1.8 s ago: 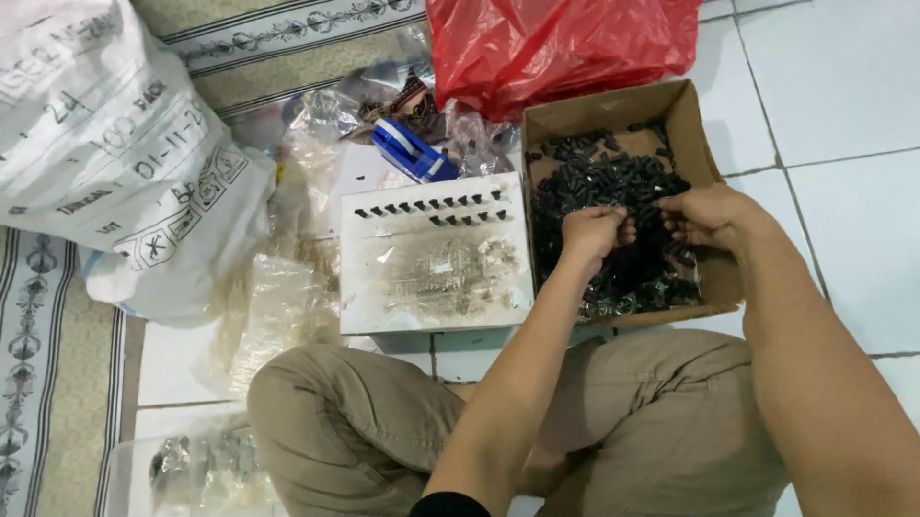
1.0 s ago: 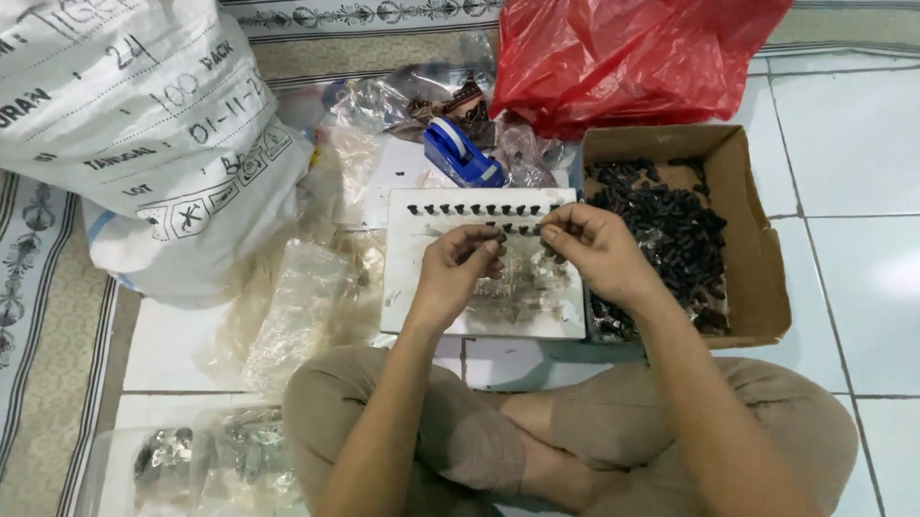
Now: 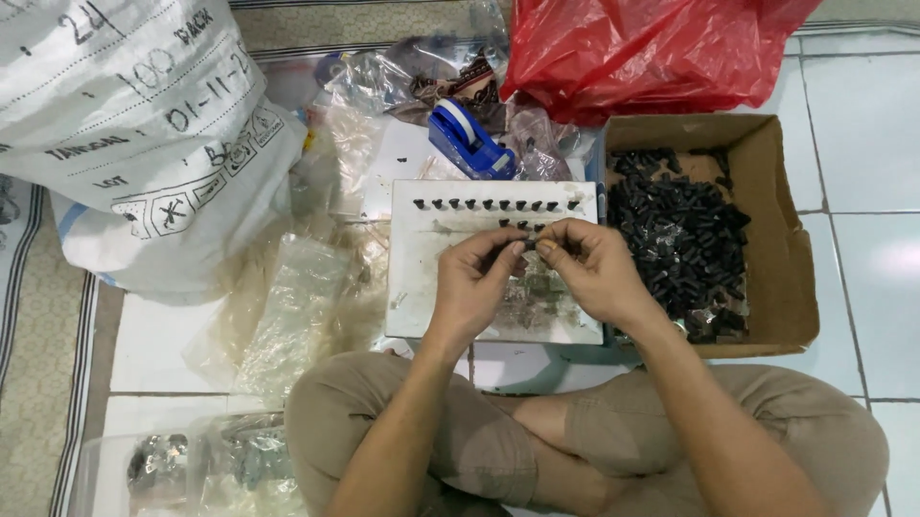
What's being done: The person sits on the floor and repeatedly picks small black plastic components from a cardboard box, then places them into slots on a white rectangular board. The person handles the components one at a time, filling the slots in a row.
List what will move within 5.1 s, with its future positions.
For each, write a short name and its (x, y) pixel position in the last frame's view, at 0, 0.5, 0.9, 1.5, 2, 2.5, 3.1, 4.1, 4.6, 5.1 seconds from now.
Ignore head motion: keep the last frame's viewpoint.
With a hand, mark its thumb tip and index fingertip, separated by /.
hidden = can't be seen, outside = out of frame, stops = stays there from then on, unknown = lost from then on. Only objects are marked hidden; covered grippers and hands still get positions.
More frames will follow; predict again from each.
small black plastic component: (529, 244) (532, 239) (527, 237) (487, 224) stops
left hand: (519, 241)/(525, 233) (519, 242)/(528, 232) (514, 241)/(526, 230) (473, 301)/(458, 251) (477, 289)/(464, 242) (483, 285)/(471, 241) (534, 296)/(532, 301) (660, 280)/(657, 263) (652, 271)/(654, 255) (645, 271)/(644, 258)
right hand: (538, 242)/(532, 242) (542, 239)/(536, 233) (536, 242)/(535, 226) (494, 223)/(494, 217) (490, 226)/(490, 220) (490, 230)/(487, 220) (638, 218)/(650, 199) (672, 269)/(665, 262) (679, 260)/(676, 269) (684, 259)/(678, 273)

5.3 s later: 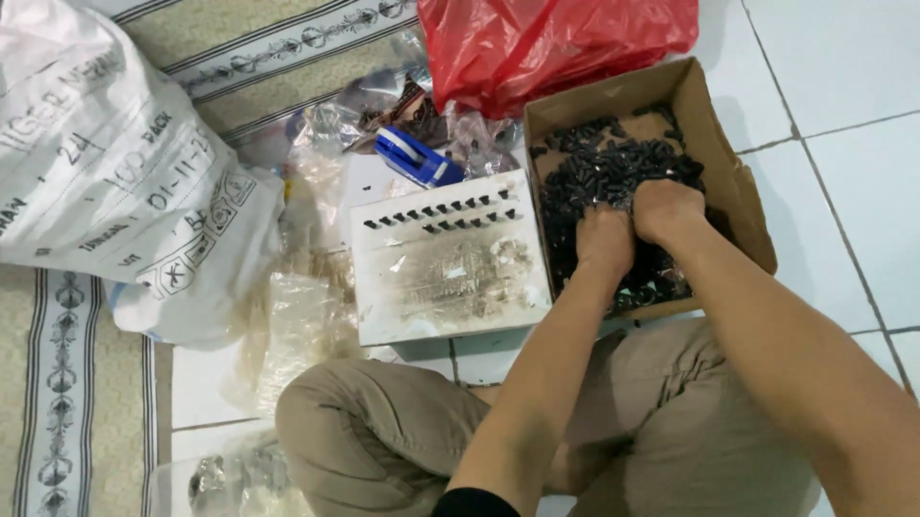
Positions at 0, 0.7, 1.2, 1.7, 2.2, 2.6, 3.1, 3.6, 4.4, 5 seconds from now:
small black plastic component: hidden hidden (457, 222) (444, 217) (443, 228) (457, 236) (448, 248) (410, 229) stops
left hand: (614, 233)/(615, 227) (483, 226)/(492, 211) (415, 238)/(421, 224) (437, 226)/(442, 213) (438, 230)/(443, 218) (451, 237)/(455, 224) (448, 255)/(447, 235) (426, 290)/(403, 247) (427, 279)/(407, 241) (427, 279)/(408, 243)
right hand: (650, 206)/(652, 221) (569, 200)/(571, 196) (467, 225)/(465, 221) (455, 219)/(453, 215) (453, 228)/(452, 227) (465, 238)/(460, 235) (459, 245)/(456, 235) (421, 227)/(421, 222) (427, 227)/(425, 221) (430, 231)/(422, 220)

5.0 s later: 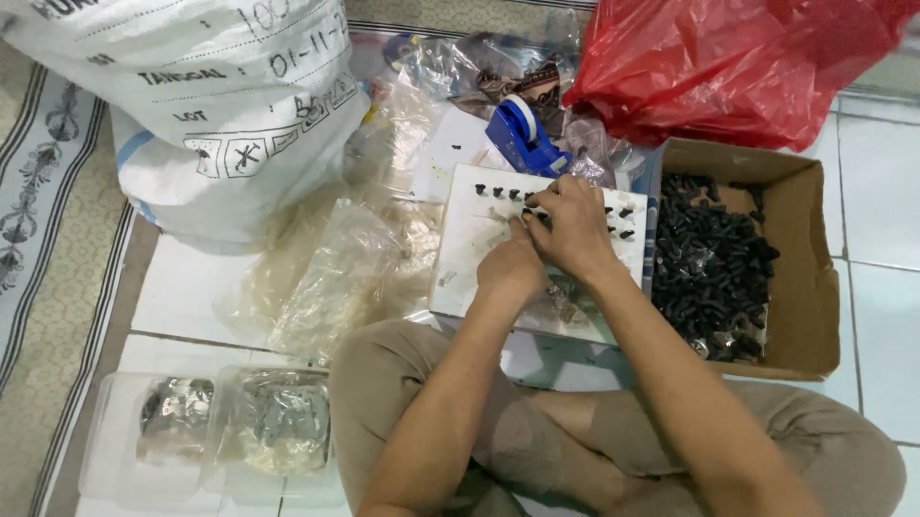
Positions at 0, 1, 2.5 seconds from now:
small black plastic component: (526, 211) (550, 224) (550, 224)
left hand: (529, 270)/(510, 225) (703, 295)/(696, 287) (701, 268)/(700, 263)
right hand: (534, 221)/(531, 208) (712, 296)/(708, 292) (708, 264)/(706, 270)

